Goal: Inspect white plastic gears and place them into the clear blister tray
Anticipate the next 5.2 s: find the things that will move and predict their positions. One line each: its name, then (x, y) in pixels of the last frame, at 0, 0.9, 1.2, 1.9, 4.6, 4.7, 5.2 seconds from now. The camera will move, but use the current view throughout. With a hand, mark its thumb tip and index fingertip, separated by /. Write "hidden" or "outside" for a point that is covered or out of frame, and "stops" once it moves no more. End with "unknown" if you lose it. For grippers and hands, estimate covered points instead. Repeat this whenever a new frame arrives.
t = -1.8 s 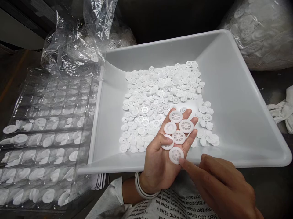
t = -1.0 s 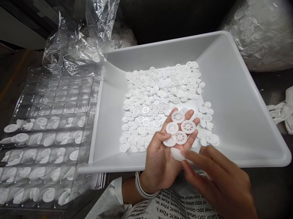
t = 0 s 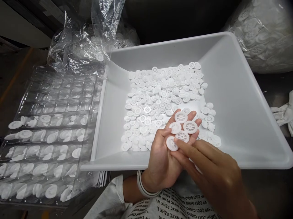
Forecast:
handful of white plastic gears: (180, 130) (184, 132) (182, 131) (182, 132) (183, 132) (199, 120) (195, 135)
white plastic gear: hidden hidden (203, 178) (218, 178) hidden hidden hidden
left hand: (174, 126)/(181, 110) (178, 129)/(185, 111) (179, 139)/(183, 110) (179, 139)/(181, 110) (175, 127)/(181, 108) (206, 140)/(204, 113) (170, 121)/(170, 106)
right hand: (183, 154)/(175, 144) (182, 161)/(174, 151) (187, 158)/(179, 148) (205, 167)/(193, 147) unknown

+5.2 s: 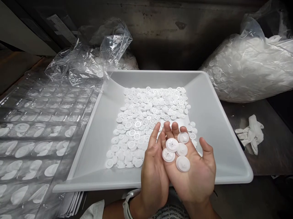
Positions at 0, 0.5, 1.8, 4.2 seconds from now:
handful of white plastic gears: (177, 151) (181, 149) hidden (196, 152)
left hand: (157, 138)/(159, 124) (162, 139)/(169, 127) unknown
right hand: (202, 138)/(186, 130) (206, 140)/(193, 136) unknown

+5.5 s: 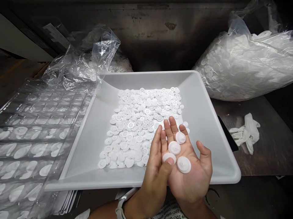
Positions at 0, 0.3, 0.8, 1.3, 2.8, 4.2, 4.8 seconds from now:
handful of white plastic gears: (177, 153) (177, 151) (178, 153) (161, 150) (163, 157) (163, 161) (164, 160)
left hand: (169, 153)/(160, 128) (163, 149)/(158, 128) (163, 152)/(153, 127) (158, 140)/(168, 128) (160, 146)/(167, 128) (158, 151)/(172, 130) (160, 157)/(171, 130)
right hand: (198, 141)/(183, 127) (197, 138)/(181, 124) (199, 138)/(179, 119) (164, 157)/(166, 125) (166, 164)/(157, 159) (170, 164)/(169, 152) (170, 162)/(172, 151)

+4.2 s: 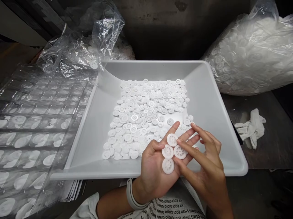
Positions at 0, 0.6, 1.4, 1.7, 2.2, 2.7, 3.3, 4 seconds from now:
left hand: (166, 143)/(180, 123) (169, 149)/(178, 122) (168, 146)/(178, 122) (166, 135)/(177, 122) (169, 136)/(184, 123) (171, 136)/(183, 124) stops
right hand: (178, 156)/(178, 143) (178, 154)/(181, 143) (169, 170)/(170, 162) (169, 171)/(169, 163) (172, 163)/(171, 151) (175, 162)/(173, 159) (177, 159)/(181, 156) (181, 156)/(185, 153)

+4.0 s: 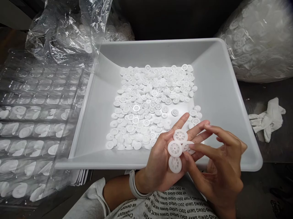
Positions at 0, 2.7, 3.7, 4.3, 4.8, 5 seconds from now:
handful of white plastic gears: hidden (179, 142) hidden (159, 141) (171, 144) (172, 145)
left hand: (177, 129)/(189, 113) (35, 86)/(43, 86) (130, 152)/(143, 161) (155, 123)/(166, 112) (166, 125)/(175, 114) (167, 126)/(178, 115)
right hand: (186, 149)/(192, 147) (180, 146)/(176, 126) unknown

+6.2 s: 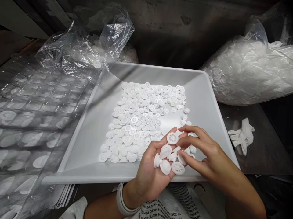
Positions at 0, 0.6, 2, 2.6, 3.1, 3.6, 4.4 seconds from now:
white plastic gear: hidden (184, 140) (182, 140) (186, 144) (210, 157) (210, 154) hidden
left hand: (167, 140)/(175, 128) (165, 140)/(173, 129) (163, 141)/(171, 128) (166, 146)/(174, 129) (165, 147)/(174, 128) (166, 148)/(175, 128) (164, 144)/(167, 131)
right hand: (183, 153)/(179, 148) (194, 153)/(186, 146) (182, 172)/(180, 165) (189, 150)/(190, 140) (212, 154)/(211, 153) (189, 147)/(188, 149) (182, 174)/(177, 162)

